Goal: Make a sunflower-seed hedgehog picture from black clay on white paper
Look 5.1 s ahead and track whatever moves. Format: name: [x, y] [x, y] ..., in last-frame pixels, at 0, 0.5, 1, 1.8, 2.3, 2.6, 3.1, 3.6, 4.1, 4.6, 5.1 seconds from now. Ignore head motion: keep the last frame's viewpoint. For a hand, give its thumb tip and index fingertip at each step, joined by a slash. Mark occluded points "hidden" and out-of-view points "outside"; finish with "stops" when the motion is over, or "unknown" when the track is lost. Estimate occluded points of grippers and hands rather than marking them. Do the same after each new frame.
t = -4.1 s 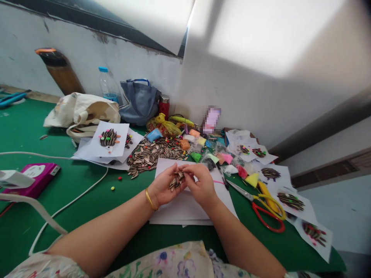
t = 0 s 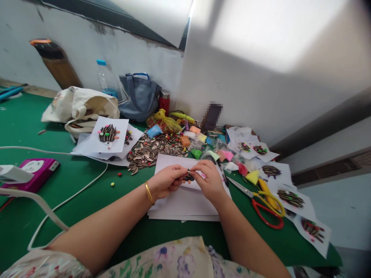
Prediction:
handful of sunflower seeds: [176, 182] hidden hidden hidden hidden [168, 167] [166, 167] [171, 169] [177, 178] [175, 175] [165, 170]
left hand: [191, 170]/[185, 175] [181, 162]/[181, 166] [182, 162]/[181, 167] [181, 161]/[180, 166] [177, 159]/[177, 162] [174, 157]/[175, 160] [173, 157]/[174, 159] [166, 153]/[178, 154] [172, 156]/[192, 165] [171, 155]/[189, 161] [163, 154]/[171, 156]
right hand: [193, 171]/[191, 171] [192, 177]/[192, 179] [191, 177]/[191, 179] [193, 176]/[192, 176] [222, 133]/[217, 124] [219, 128]/[215, 119] [219, 129]/[218, 117] [199, 160]/[195, 150] [189, 170]/[183, 165] [200, 164]/[196, 161] [197, 170]/[193, 169]

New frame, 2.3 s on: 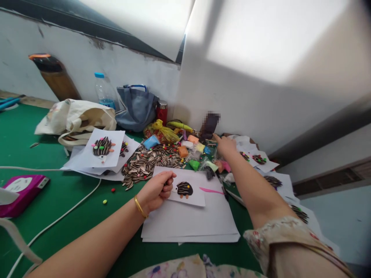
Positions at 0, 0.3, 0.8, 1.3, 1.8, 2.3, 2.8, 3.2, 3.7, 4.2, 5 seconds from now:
handful of sunflower seeds: hidden [165, 183] [163, 182] [168, 184] [174, 195] [172, 192] [162, 184] [162, 184] [163, 184] [163, 185] [173, 194]
single sunflower seed: hidden hidden hidden hidden hidden [195, 178] [191, 182] [188, 182] [188, 182] [187, 182] hidden
left hand: [174, 173]/[174, 176] [172, 171]/[173, 175] [170, 171]/[172, 174] [163, 167]/[175, 168] [170, 170]/[190, 181] [169, 170]/[187, 176] [160, 167]/[169, 169] [160, 167]/[169, 170] [160, 168]/[169, 170] [161, 168]/[169, 170] [170, 171]/[188, 176]
right hand: [220, 143]/[215, 133] [218, 138]/[214, 129] [218, 139]/[216, 127] [198, 175]/[193, 164] [187, 186]/[181, 180] [198, 179]/[194, 176] [196, 183]/[192, 182] [193, 183]/[189, 183] [192, 183]/[188, 185] [191, 183]/[187, 186] [183, 189]/[178, 185]

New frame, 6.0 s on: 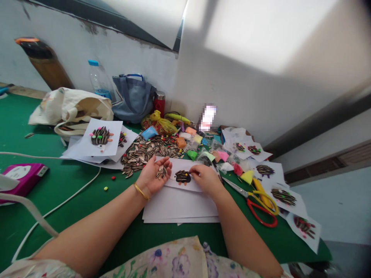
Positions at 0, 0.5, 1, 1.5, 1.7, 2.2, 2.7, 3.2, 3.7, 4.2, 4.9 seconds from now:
handful of sunflower seeds: [161, 172] [162, 173] [162, 173] [162, 173] [163, 173] [163, 174] [163, 174] [163, 174] [165, 174] [170, 180] [163, 173]
left hand: [156, 157]/[167, 158] [157, 157]/[168, 158] [157, 157]/[168, 158] [157, 157]/[168, 158] [158, 157]/[168, 158] [158, 158]/[168, 159] [159, 159]/[169, 160] [159, 159]/[169, 160] [159, 157]/[171, 159] [167, 159]/[182, 163] [156, 156]/[168, 158]
right hand: [193, 174]/[189, 174] [190, 173]/[188, 175] [190, 174]/[187, 177] [197, 171]/[192, 169] [193, 173]/[190, 172] [192, 174]/[188, 175] [193, 173]/[191, 174] [191, 174]/[187, 176] [190, 173]/[186, 172] [176, 181]/[172, 181] [195, 178]/[193, 180]

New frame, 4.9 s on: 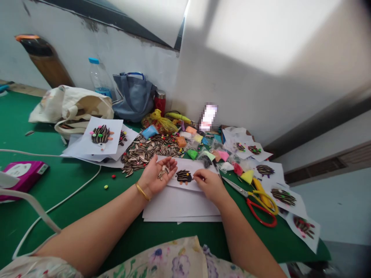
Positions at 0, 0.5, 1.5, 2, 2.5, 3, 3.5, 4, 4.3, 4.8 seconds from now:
handful of sunflower seeds: hidden hidden hidden hidden hidden [148, 154] [173, 177] [172, 182] [169, 178] [165, 174]
left hand: [157, 155]/[168, 157] [157, 155]/[170, 156] [158, 132]/[160, 134] [154, 154]/[148, 147] [149, 142]/[147, 145] [154, 146]/[152, 147] [178, 169]/[178, 173] [178, 171]/[181, 174] [173, 168]/[176, 169] [170, 164]/[171, 166]
right hand: [196, 178]/[193, 179] [198, 175]/[196, 174] [195, 167]/[191, 164] [195, 168]/[190, 165] [194, 169]/[189, 166] [192, 171]/[186, 168] [189, 174]/[182, 167] [180, 184]/[177, 176] [178, 185]/[175, 176] [179, 188]/[169, 182]

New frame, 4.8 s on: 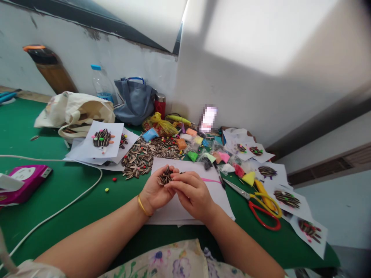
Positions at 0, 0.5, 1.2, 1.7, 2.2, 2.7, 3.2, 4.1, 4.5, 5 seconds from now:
handful of sunflower seeds: [165, 177] [170, 177] [171, 181] [173, 190] [163, 178] [163, 178] [162, 179] [172, 184] [173, 187] [165, 178]
single sunflower seed: hidden hidden [185, 174] [185, 179] [193, 179] [192, 177] [190, 176] hidden hidden hidden
left hand: [170, 167]/[171, 168] [172, 168]/[178, 162] [176, 171]/[179, 172] [185, 175]/[183, 183] [166, 164]/[168, 167] [167, 164]/[168, 168] [167, 165]/[169, 168] [176, 172]/[184, 174] [178, 174]/[187, 175] [168, 166]/[176, 163]
right hand: [178, 190]/[168, 185] [183, 182]/[179, 177] [189, 176]/[186, 177] [190, 179]/[188, 179] [196, 180]/[193, 180] [194, 179]/[191, 178] [193, 178]/[190, 179] [192, 176]/[187, 173] [192, 177]/[190, 176] [197, 180]/[192, 179]

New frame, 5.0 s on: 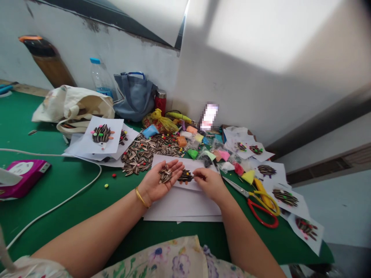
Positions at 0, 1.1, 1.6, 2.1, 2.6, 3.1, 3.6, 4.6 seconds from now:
handful of sunflower seeds: [165, 175] [166, 175] [169, 178] [175, 196] [166, 179] [166, 179] [169, 180] [172, 184]
single sunflower seed: [193, 176] [189, 175] [193, 175] [187, 182] [192, 177] [190, 177] [189, 178] hidden
left hand: [168, 163]/[176, 160] [169, 163]/[177, 162] [172, 166]/[181, 166] [189, 179]/[185, 194] [172, 164]/[171, 171] [171, 164]/[171, 171] [172, 165]/[175, 169] [173, 164]/[186, 169]
right hand: [197, 178]/[192, 176] [192, 176]/[191, 178] [193, 175]/[191, 176] [187, 183]/[185, 185] [194, 178]/[193, 179] [192, 178]/[191, 180] [191, 179]/[191, 180] [197, 172]/[194, 168]

